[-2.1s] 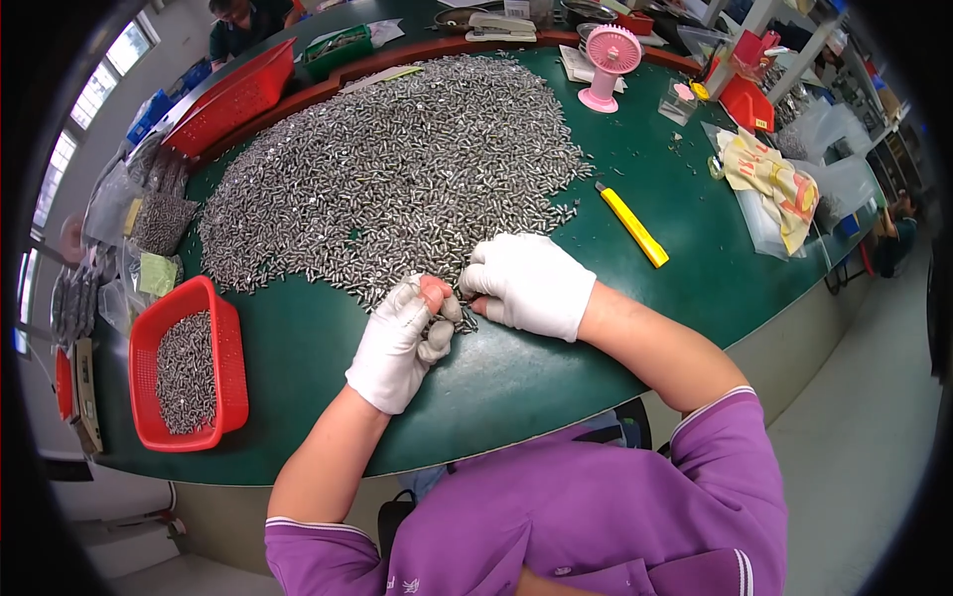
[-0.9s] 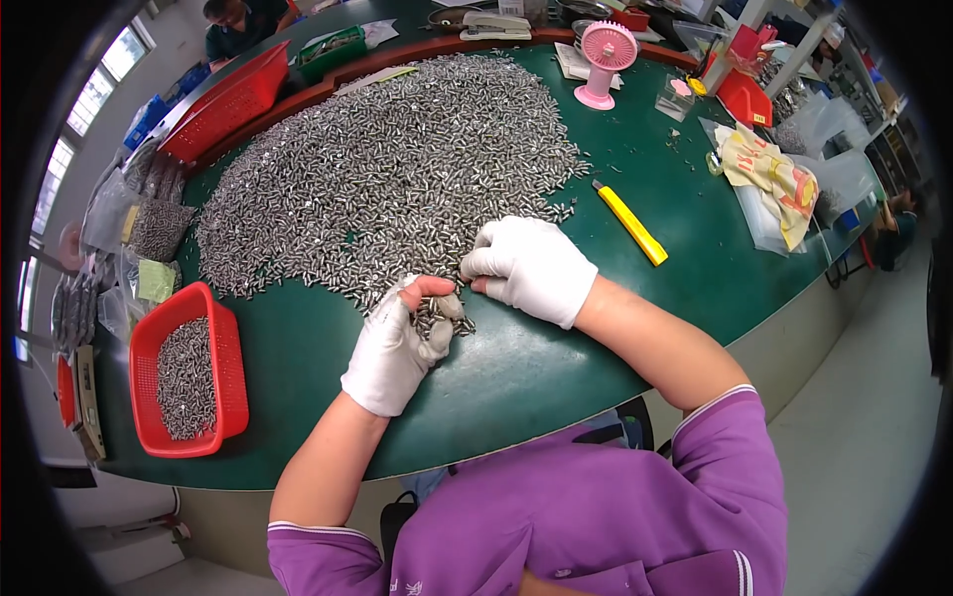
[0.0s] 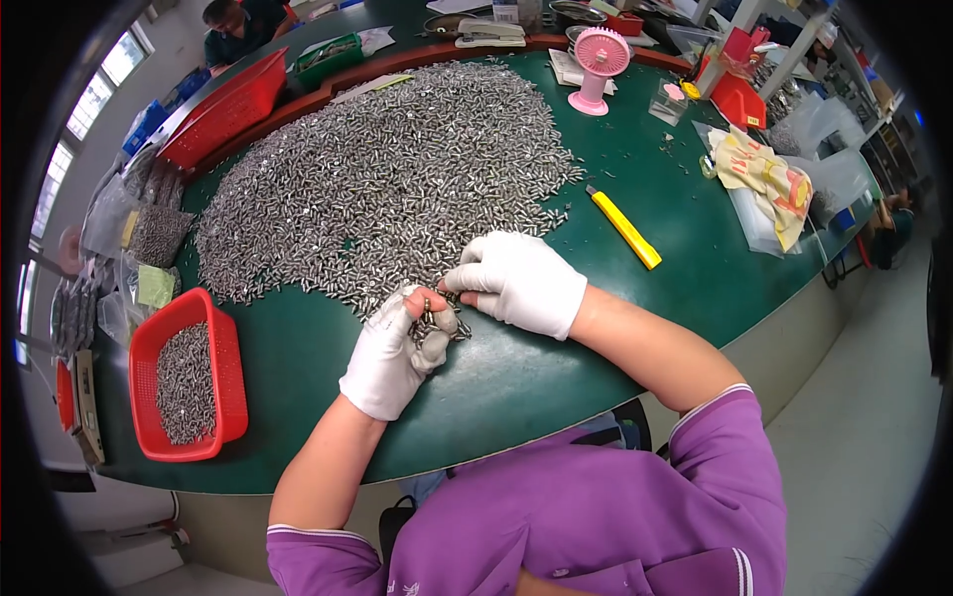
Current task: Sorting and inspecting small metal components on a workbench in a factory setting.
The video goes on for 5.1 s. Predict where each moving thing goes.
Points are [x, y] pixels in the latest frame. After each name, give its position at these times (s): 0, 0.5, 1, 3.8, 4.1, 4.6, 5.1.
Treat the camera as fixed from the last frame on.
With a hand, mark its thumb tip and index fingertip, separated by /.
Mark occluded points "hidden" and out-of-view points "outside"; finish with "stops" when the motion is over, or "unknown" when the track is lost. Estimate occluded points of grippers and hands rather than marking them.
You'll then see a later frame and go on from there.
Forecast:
handful of small metal pins: [424, 326] [422, 327] [422, 325] [406, 312] [407, 315] [432, 343] [434, 341]
left hand: [416, 292]/[433, 304] [414, 291]/[430, 300] [412, 290]/[430, 298] [387, 279]/[414, 281] [389, 280]/[417, 282] [435, 306]/[445, 304] [443, 310]/[449, 318]
right hand: [466, 300]/[456, 287] [478, 302]/[480, 291] [486, 289]/[480, 279] [462, 297]/[457, 289] [493, 275]/[489, 265] [477, 301]/[472, 285] [468, 299]/[456, 282]

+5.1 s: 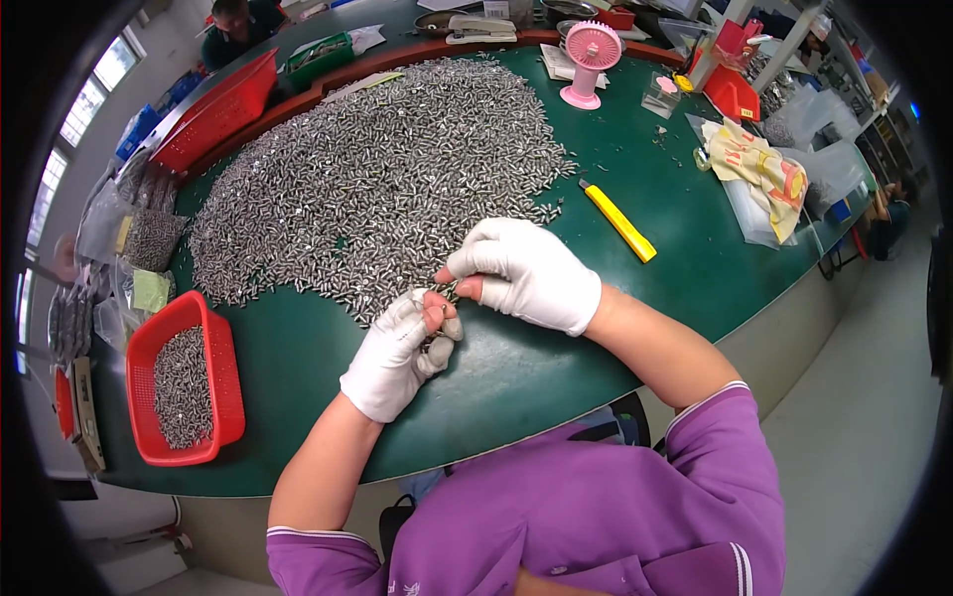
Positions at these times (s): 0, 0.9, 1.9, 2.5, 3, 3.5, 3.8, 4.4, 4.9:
yellow utility knife: [618, 221] [618, 221] [618, 221] [618, 221] [602, 207] [609, 220] [589, 258] [484, 373] [439, 392]
left hand: [436, 307]/[443, 314] [439, 304]/[443, 311] [421, 296]/[430, 292] [148, 339]/[150, 332] [167, 353]/[162, 347] [379, 391]/[368, 398] [390, 396]/[382, 394] [391, 394]/[382, 387] [385, 396]/[376, 389]
right hand: [462, 295]/[449, 279] [458, 306]/[460, 291] [547, 166]/[557, 161] [510, 189]/[512, 183] [594, 220]/[602, 192] [630, 241]/[635, 226] [616, 285]/[588, 272] [513, 398]/[513, 377] [476, 417]/[441, 387]

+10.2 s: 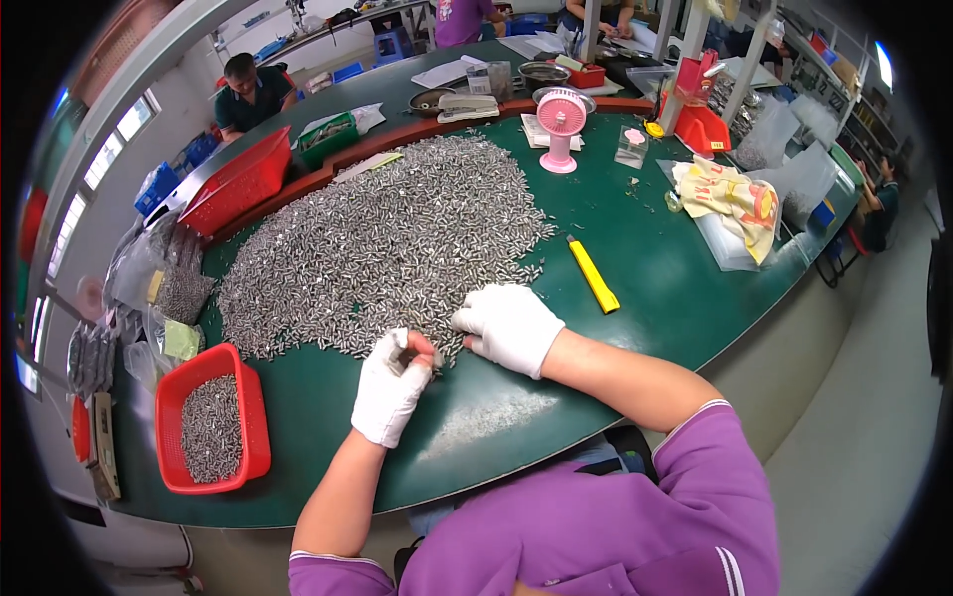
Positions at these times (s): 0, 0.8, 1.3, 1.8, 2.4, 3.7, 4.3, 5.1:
left hand: [430, 357]/[427, 350] [440, 366]/[448, 366] [449, 370]/[456, 369] [452, 369]/[461, 367] [449, 368]/[456, 359] [444, 366]/[448, 358] [450, 367]/[455, 367] [449, 367]/[458, 366]
right hand: [468, 342]/[463, 326] [460, 336]/[462, 324] [463, 350]/[452, 337] [459, 371]/[458, 355] [455, 373]/[447, 355] [457, 371]/[453, 354] stops

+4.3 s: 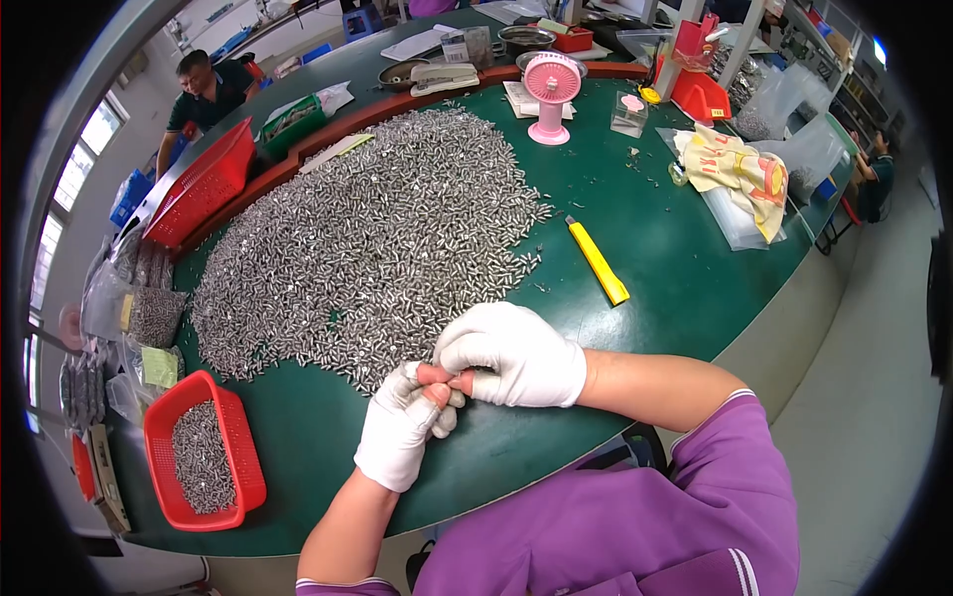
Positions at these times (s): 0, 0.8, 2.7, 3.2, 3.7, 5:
left hand: [445, 383]/[450, 381] [444, 383]/[454, 379] [437, 378]/[445, 376] [437, 376]/[443, 375] [435, 377]/[442, 377] [407, 353]/[414, 348]
right hand: [456, 389]/[453, 372] [455, 388]/[452, 367] [457, 384]/[445, 367] [457, 384]/[445, 367] [454, 384]/[446, 367] [470, 314]/[460, 299]

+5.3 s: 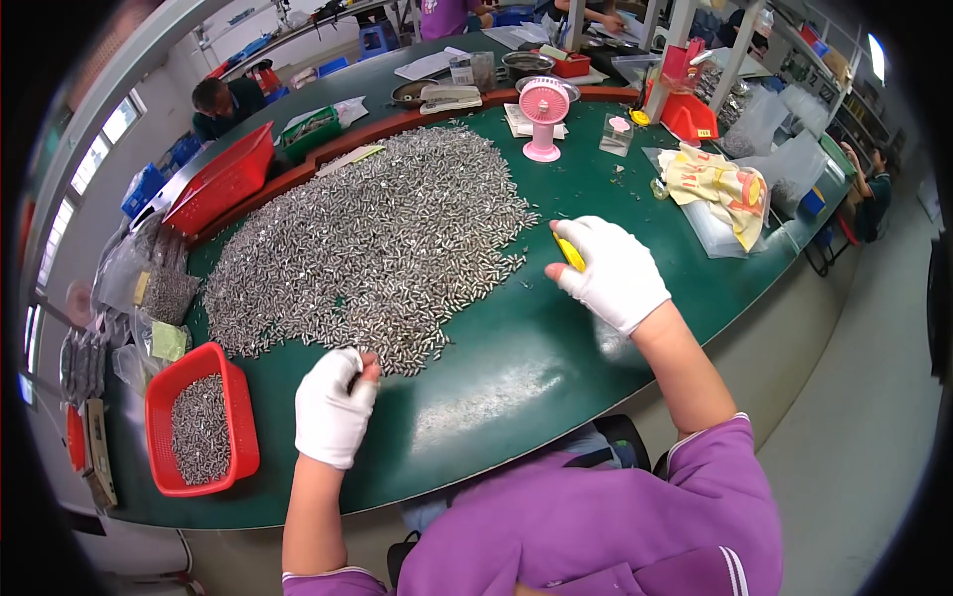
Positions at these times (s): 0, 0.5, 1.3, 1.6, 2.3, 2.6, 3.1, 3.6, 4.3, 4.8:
yellow utility knife: [572, 255] [580, 260] [478, 392] [473, 394] [433, 397] [424, 391] [409, 408] [410, 415] [412, 416] [452, 347]
small metal pin: [397, 366] [386, 412] [385, 410] [387, 411] [385, 409] [386, 410] [386, 409] [387, 410] [388, 411] [380, 412]
left hand: [373, 368]/[367, 363] [383, 421]/[377, 419] stops
right hand: [554, 268]/[560, 228] [580, 283]/[590, 257] [497, 415]/[487, 379] [493, 406]/[486, 383] [457, 417]/[432, 381] [458, 405]/[430, 381] [434, 420]/[407, 393] [429, 425]/[406, 400] [429, 421]/[405, 404] [460, 358]/[435, 327]

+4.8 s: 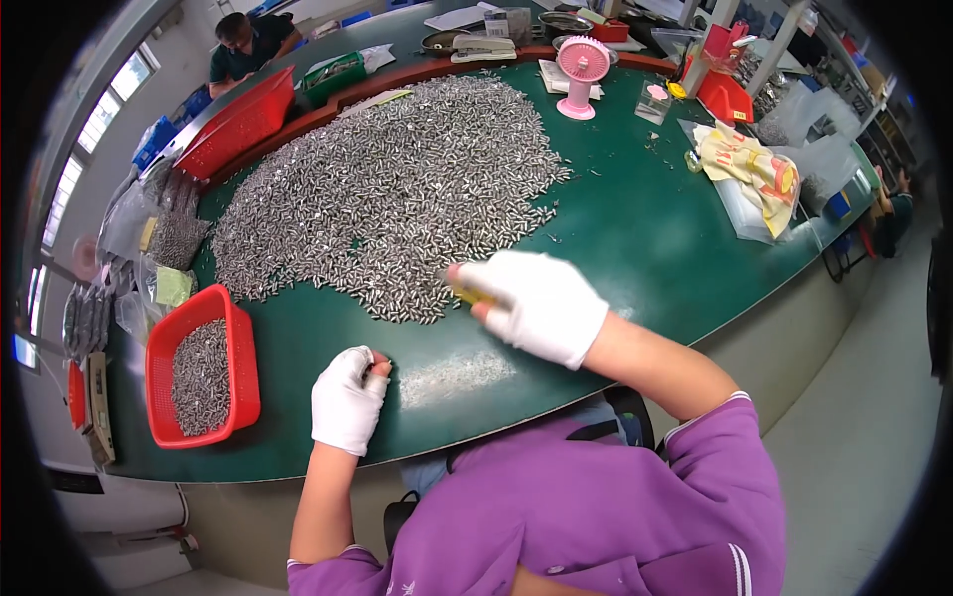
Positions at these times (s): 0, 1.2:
yellow utility knife: [474, 295] [582, 234]
small metal pin: [389, 362] [451, 286]
left hand: [384, 368]/[378, 369] [431, 290]/[446, 291]
right hand: [479, 309]/[456, 274] [455, 289]/[456, 275]

